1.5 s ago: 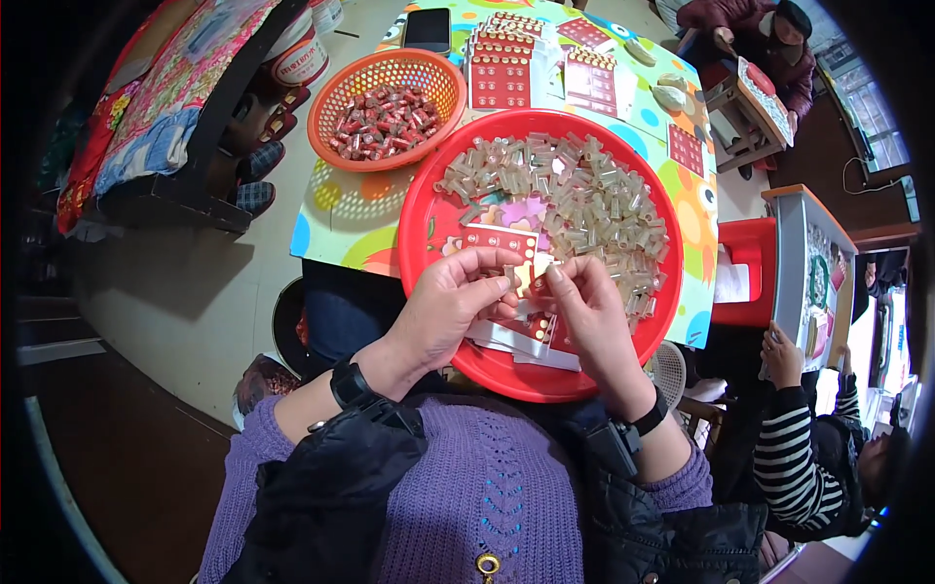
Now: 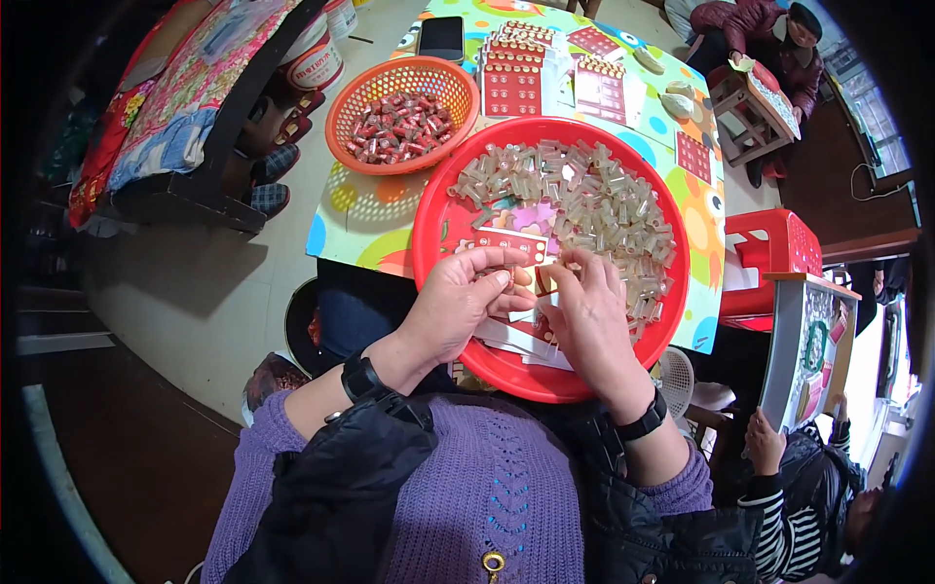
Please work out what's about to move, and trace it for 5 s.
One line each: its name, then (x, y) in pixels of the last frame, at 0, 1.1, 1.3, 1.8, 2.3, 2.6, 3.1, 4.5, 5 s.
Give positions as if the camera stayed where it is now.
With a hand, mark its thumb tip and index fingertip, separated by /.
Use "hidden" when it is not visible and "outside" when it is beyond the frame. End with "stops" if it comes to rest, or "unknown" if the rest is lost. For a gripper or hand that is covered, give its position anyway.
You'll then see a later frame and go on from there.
used gold label backing sheet: (544, 282) (651, 422) hidden hidden hidden hidden hidden hidden hidden
red and gold label sheet: (510, 247) (511, 274) (512, 289) (520, 303) (538, 309) (549, 312) (548, 327) (581, 277) (571, 283)
left hand: (507, 269)/(525, 257) (506, 274)/(508, 230) (511, 279)/(510, 239) (512, 282)/(515, 245) (536, 278)/(545, 268) (531, 274)/(530, 270) (564, 267)/(563, 262) (546, 284)/(551, 272) (541, 286)/(548, 272)
right hand: (557, 305)/(556, 263) (688, 400)/(700, 384) (612, 340)/(623, 313) (548, 284)/(545, 253) (577, 287)/(576, 268) (580, 283)/(581, 272) (580, 298)/(577, 284) (594, 285)/(607, 282) (572, 288)/(580, 288)

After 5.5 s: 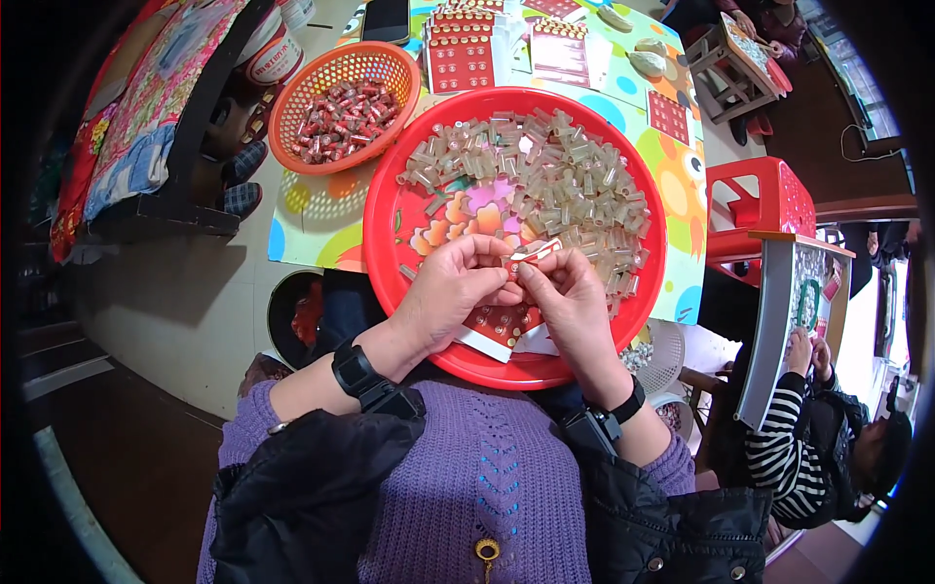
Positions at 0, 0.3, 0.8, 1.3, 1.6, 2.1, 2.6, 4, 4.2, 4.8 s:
red and gold label sheet: (535, 261) (535, 260) (527, 268) (503, 294) (493, 296) (509, 301) (516, 302) (522, 293) (521, 294) (516, 299)
small clear plastic tube: (510, 269) (515, 269) (490, 259) hidden hidden hidden hidden hidden hidden hidden
left hand: (503, 268)/(511, 251) (508, 268)/(516, 251) (496, 254)/(507, 242) (512, 199)/(503, 189) (509, 202)/(502, 194) (498, 283)/(503, 261) (507, 283)/(511, 255) (505, 268)/(510, 255) stops
right hand: (525, 269)/(534, 268) (527, 266)/(529, 263) (543, 268)/(543, 244) (534, 277)/(539, 260) (526, 277)/(536, 260) (536, 279)/(542, 264) (536, 276)/(538, 262) (530, 270)/(535, 267) (527, 273)/(533, 268) (526, 272)/(527, 267)

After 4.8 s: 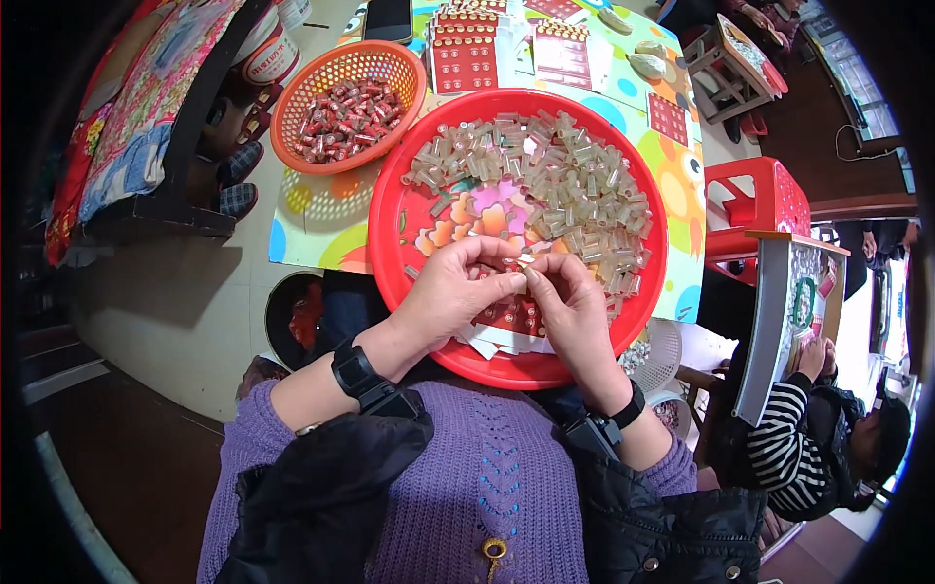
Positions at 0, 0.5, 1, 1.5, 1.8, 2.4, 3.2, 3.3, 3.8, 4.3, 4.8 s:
small clear plastic tube: (519, 270) (491, 261) hidden hidden hidden hidden hidden hidden hidden hidden hidden
small clear plastic tube: hidden hidden hidden hidden (478, 251) (496, 263) (505, 270) (506, 271) (503, 269) (481, 260) hidden
left hand: (513, 272)/(517, 254) (493, 259)/(506, 241) (432, 198)/(427, 190) (477, 252)/(475, 240) (476, 256)/(480, 235) (487, 262)/(495, 246) (495, 273)/(504, 257) (497, 274)/(504, 257) (493, 271)/(503, 249) (479, 257)/(496, 239) (350, 101)/(354, 81)
right hand: (531, 273)/(531, 267) (527, 276)/(526, 247) (518, 287)/(511, 263) (516, 286)/(508, 264) (515, 283)/(507, 255) (526, 290)/(523, 272) (518, 269)/(522, 268) (517, 270)/(520, 269) (516, 270)/(513, 260) (536, 285)/(535, 252) (536, 286)/(533, 257)

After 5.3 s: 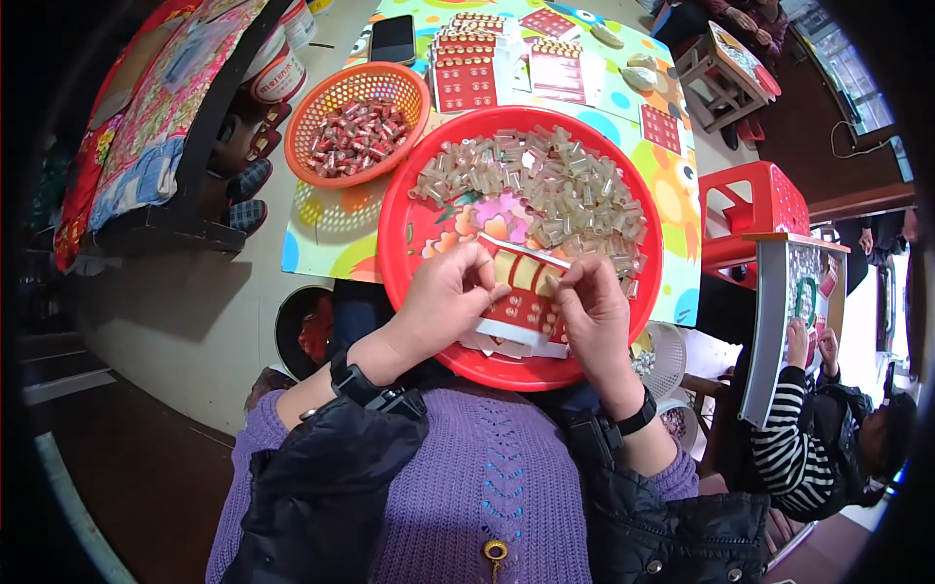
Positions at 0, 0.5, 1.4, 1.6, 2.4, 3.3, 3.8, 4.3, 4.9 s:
red and gold label sheet: (522, 292) (513, 295) (524, 288) (534, 278) (534, 271) (505, 280) (497, 289) (511, 291) (521, 282)
small clear plastic tube: hidden hidden (515, 281) (511, 274) (516, 282) (475, 261) hidden hidden hidden
left hand: (498, 288)/(490, 282) (495, 289)/(499, 272) (512, 283)/(514, 278) (506, 277)/(514, 264) (513, 282)/(520, 265) (483, 258)/(493, 249) (431, 206)/(423, 203) (502, 288)/(506, 284) (497, 275)/(502, 266)
right hand: (549, 290)/(558, 263) (544, 293)/(544, 277) (539, 287)/(539, 276) (553, 278)/(558, 274) (527, 283)/(533, 283) (527, 277)/(526, 251) (517, 275)/(522, 268) (525, 289)/(520, 274) (531, 270)/(535, 270)

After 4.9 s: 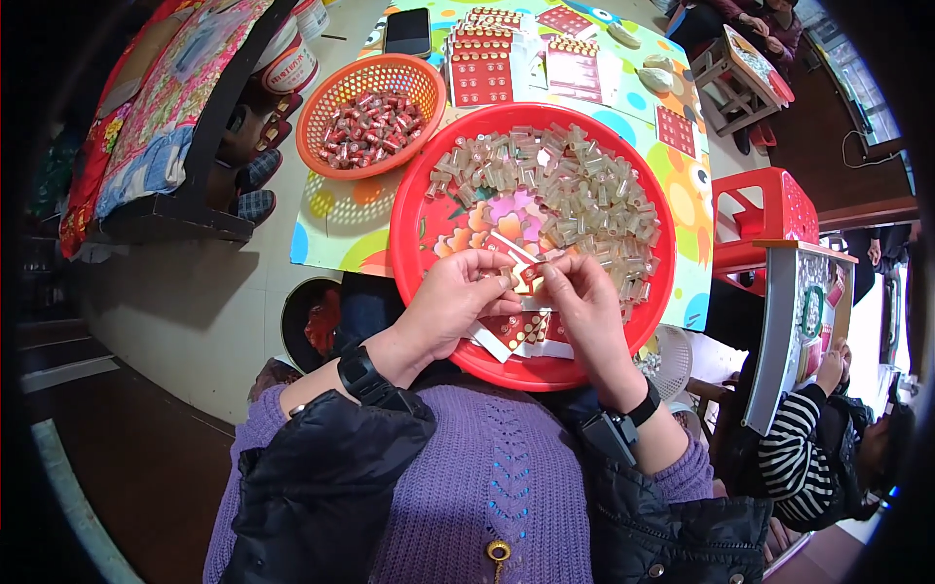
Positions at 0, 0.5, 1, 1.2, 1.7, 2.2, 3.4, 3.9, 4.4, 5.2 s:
red and gold label sheet: (533, 282) (529, 279) (525, 284) (523, 282) (508, 294) (506, 299) (520, 267) (524, 262) (519, 270) (526, 297)
small clear plastic tube: (508, 277) (511, 279) (519, 277) (511, 276) (439, 228) hidden hidden hidden hidden hidden
small clear plastic tube: hidden hidden hidden hidden hidden hidden (496, 274) (509, 278) (504, 271) (381, 177)
left hand: (509, 274)/(514, 265) (506, 276)/(513, 263) (511, 278)/(516, 261) (509, 277)/(515, 262) (449, 228)/(463, 221) (466, 197)/(463, 188) (493, 277)/(506, 258) (500, 278)/(506, 261) (498, 273)/(508, 256) (377, 176)/(395, 175)
right hand: (544, 270)/(548, 271) (528, 279)/(535, 278) (530, 279)/(528, 273) (533, 276)/(530, 268) (517, 284)/(516, 266) (518, 298)/(508, 276) (530, 270)/(539, 276) (522, 274)/(528, 279) (522, 277)/(521, 268) (552, 288)/(553, 270)

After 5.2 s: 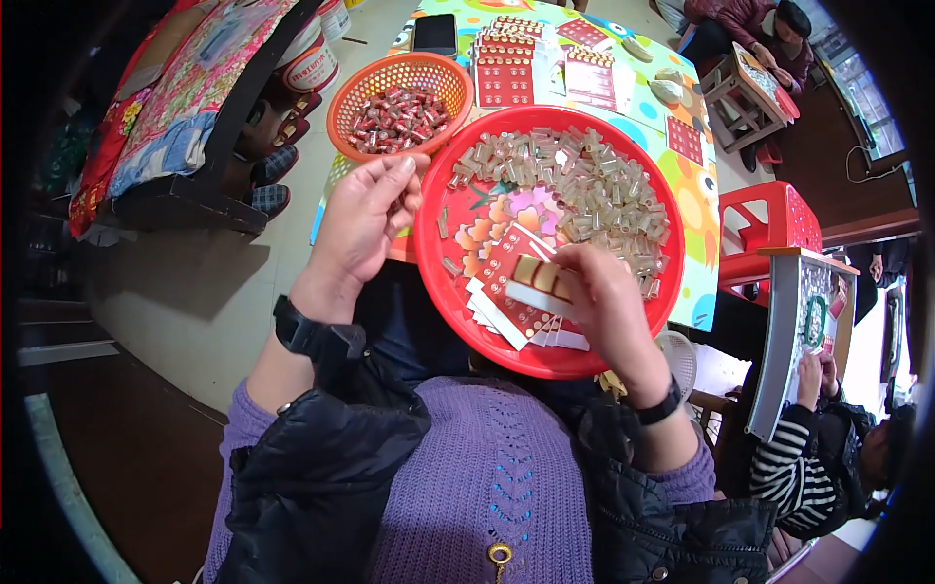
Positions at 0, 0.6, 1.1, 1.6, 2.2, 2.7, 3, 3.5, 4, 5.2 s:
red and gold label sheet: (542, 285) (620, 404) hidden hidden hidden hidden hidden hidden hidden hidden
red and gold label sheet: (510, 289) (510, 289) (534, 287) (551, 299) (553, 303) (548, 306) (557, 314) (555, 317) (550, 310) (560, 311)
pile of clear plastic tubes: (592, 184) (592, 184) (592, 184) (592, 184) (592, 184) (592, 184) (592, 184) (570, 179) (536, 174) (530, 174)
small clear plastic tube: (409, 161) (399, 93) hidden hidden hidden hidden hidden hidden hidden hidden
left hand: (406, 159)/(423, 160) (395, 94)/(394, 90) (504, 270)/(507, 230) (526, 288)/(528, 239) (539, 284)/(554, 252) (532, 281)/(534, 268) (564, 251)/(575, 237) (611, 280)/(624, 274) (523, 242)/(528, 235) (564, 267)/(567, 260)
right hand: (567, 277)/(568, 259) (636, 392)/(636, 387) (571, 300)/(587, 283) (579, 300)/(599, 285) (578, 290)/(586, 271) (565, 295)/(567, 278) (566, 299)/(566, 286) (557, 306)/(559, 290) (563, 295)/(569, 284) (585, 278)/(587, 266)

